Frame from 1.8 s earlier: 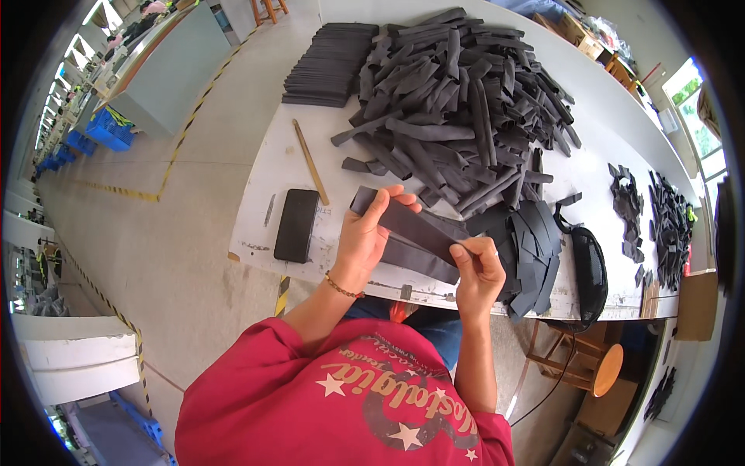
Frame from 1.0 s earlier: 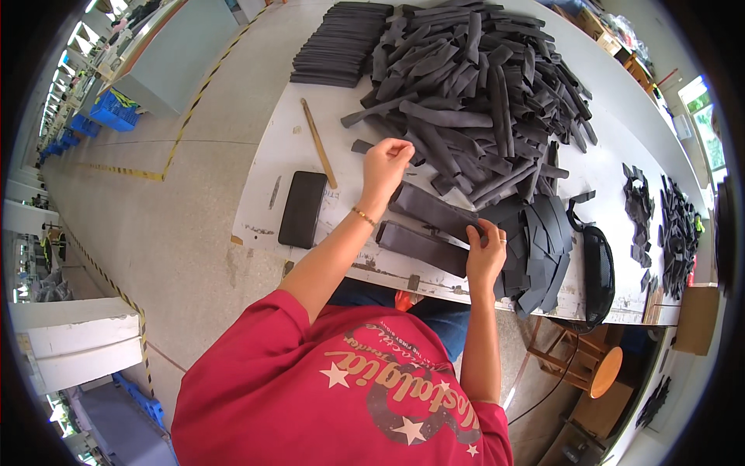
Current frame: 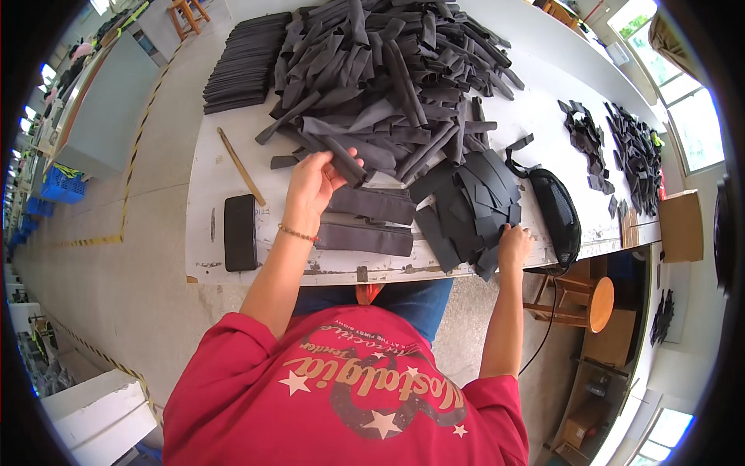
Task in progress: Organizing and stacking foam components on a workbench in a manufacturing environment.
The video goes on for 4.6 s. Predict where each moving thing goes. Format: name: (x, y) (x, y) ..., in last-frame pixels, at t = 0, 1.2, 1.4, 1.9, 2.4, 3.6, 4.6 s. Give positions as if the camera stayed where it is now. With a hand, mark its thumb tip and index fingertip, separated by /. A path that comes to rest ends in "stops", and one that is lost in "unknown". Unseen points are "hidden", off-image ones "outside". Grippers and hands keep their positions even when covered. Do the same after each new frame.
dark gray fabric sleeve: (342, 160) (324, 179) (328, 182) (317, 180) (305, 184) (304, 191) (311, 198)
flat black foam insert: (511, 219) (396, 228) (395, 220) (398, 222) (386, 230) hidden hidden
left hand: (331, 151)/(338, 151) (350, 178)/(344, 164) (355, 184)/(352, 170) (368, 193)/(352, 162) (372, 190)/(389, 192) (331, 172)/(353, 168) (340, 188)/(365, 182)
right hand: (509, 229)/(517, 229) (398, 242)/(401, 218) (404, 232)/(406, 215) (393, 226)/(402, 198) (381, 235)/(392, 219) (383, 235)/(389, 230) (377, 235)/(383, 230)

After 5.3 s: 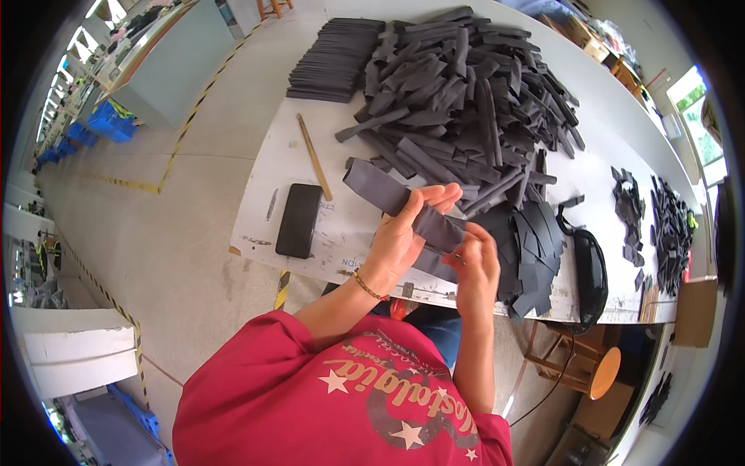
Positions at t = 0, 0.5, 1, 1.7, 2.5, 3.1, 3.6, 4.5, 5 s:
dark gray fabric sleeve: (402, 203) (407, 207) (414, 215) (424, 256) stops
dark gray fabric sleeve: (454, 188) (454, 188) (454, 188) (454, 188) (437, 164) (417, 192) (420, 193) (411, 186) (410, 199)
flat black foam insert: hidden hidden hidden hidden (535, 219) (512, 247) (468, 258) (450, 250) (440, 248)
left hand: (416, 194)/(444, 192) (411, 193)/(433, 193) (421, 197)/(443, 198) (416, 192)/(414, 186) (407, 161)/(418, 168) (413, 188)/(417, 180) (427, 196)/(424, 179) (452, 218)/(456, 199) (440, 212)/(451, 226)
right hand: (466, 241)/(465, 236) (446, 244)/(449, 249) (455, 252)/(459, 256) (482, 273)/(490, 274) (533, 231)/(536, 227) (505, 253)/(522, 240) (462, 271)/(474, 246) (441, 256)/(463, 228) (429, 258)/(438, 249)

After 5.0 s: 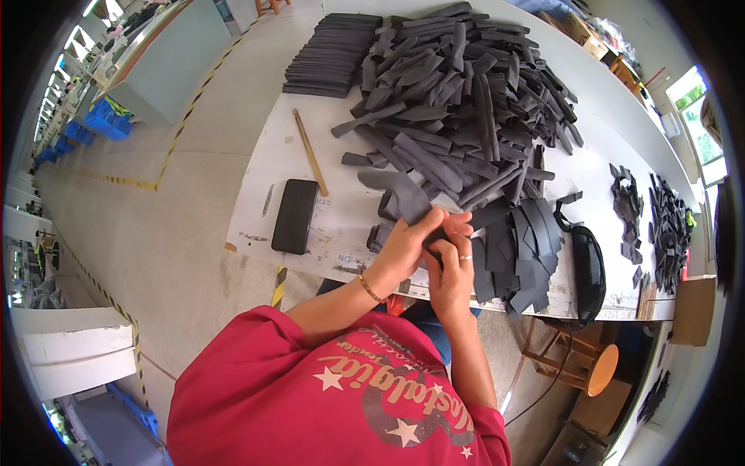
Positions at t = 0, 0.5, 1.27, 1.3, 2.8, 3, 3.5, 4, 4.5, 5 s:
dark gray fabric sleeve: (406, 195) (393, 185) (402, 203) (402, 202) (435, 223) (432, 219) (449, 223) (449, 223) (449, 223) hidden
dark gray fabric sleeve: (427, 161) (427, 161) (427, 161) (427, 161) (427, 161) (427, 161) (427, 161) (439, 162) (440, 199) (415, 186)
flat black foam insert: hidden hidden hidden hidden hidden hidden hidden (531, 213) (543, 221) (458, 255)
left hand: (437, 208)/(448, 221) (435, 213)/(449, 223) (421, 205)/(441, 208) (420, 205)/(440, 209) (394, 181)/(407, 181) (403, 185)/(405, 181) (423, 164)/(422, 175) (425, 149)/(422, 148) (432, 201)/(437, 199) (422, 193)/(429, 190)
right hand: (426, 254)/(435, 245) (430, 251)/(436, 245) (437, 264)/(448, 266) (436, 264)/(447, 266) (478, 237)/(474, 237) (477, 225)/(473, 229) (515, 232)/(518, 233) (532, 228)/(534, 222) (542, 233)/(556, 220) (454, 268)/(471, 241)

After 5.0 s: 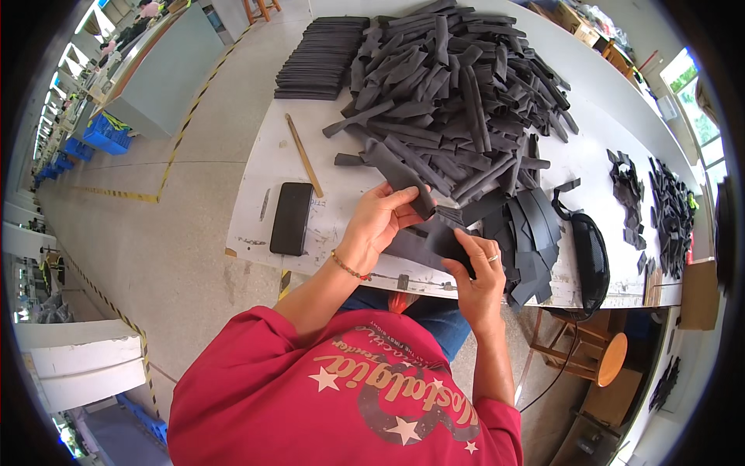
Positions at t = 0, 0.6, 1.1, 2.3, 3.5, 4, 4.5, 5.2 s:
dark gray fabric sleeve: (402, 179) (415, 194) (397, 187) (371, 188) (376, 187) (391, 192) (410, 214) (408, 256)
flat black foam insert: (452, 247) (445, 232) (454, 230) hidden hidden hidden hidden hidden
left hand: (412, 188)/(419, 184) (415, 196)/(431, 190) (426, 209)/(427, 181) (417, 192)/(436, 192) (409, 188)/(442, 187) (400, 184)/(431, 179) (428, 225)/(447, 235) (416, 281)/(417, 297)
right hand: (449, 260)/(464, 232) (455, 250)/(458, 231) (451, 240)/(463, 214) (437, 247)/(443, 241) (430, 230)/(437, 237) (445, 235)/(447, 238) (463, 226)/(475, 205) (456, 235)/(460, 226)

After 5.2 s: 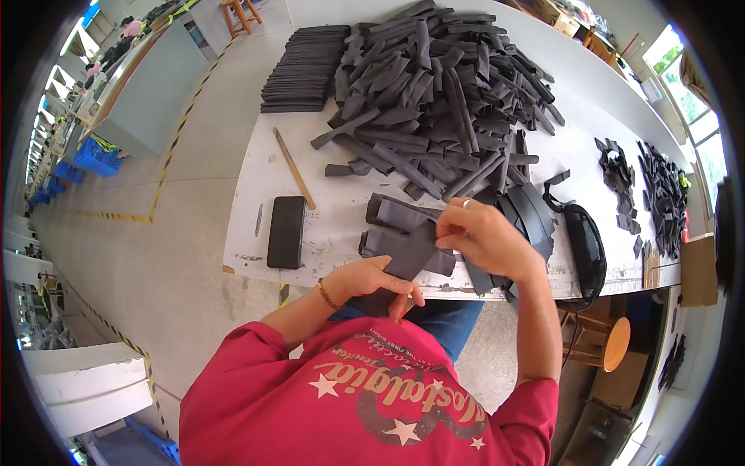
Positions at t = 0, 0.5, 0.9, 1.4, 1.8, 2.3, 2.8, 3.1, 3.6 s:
dark gray fabric sleeve: (404, 263) (397, 270) (398, 269) (400, 262) (397, 258) (374, 235) (402, 238) (403, 243) (409, 263)
left hand: (413, 286)/(416, 301) (407, 292)/(412, 306) (405, 292)/(409, 306) (408, 289)/(413, 306) (414, 278)/(427, 294) (393, 239)/(424, 232) (356, 210)/(365, 204) (360, 217)/(369, 210) (374, 250)/(365, 249)
right hand: (449, 239)/(452, 229) (478, 198)/(477, 193) (432, 250)/(432, 235) (471, 206)/(467, 198) (413, 236)/(416, 244) (445, 258)/(442, 256) (446, 263)/(450, 261) (449, 262)/(452, 259) (447, 269)/(456, 265)

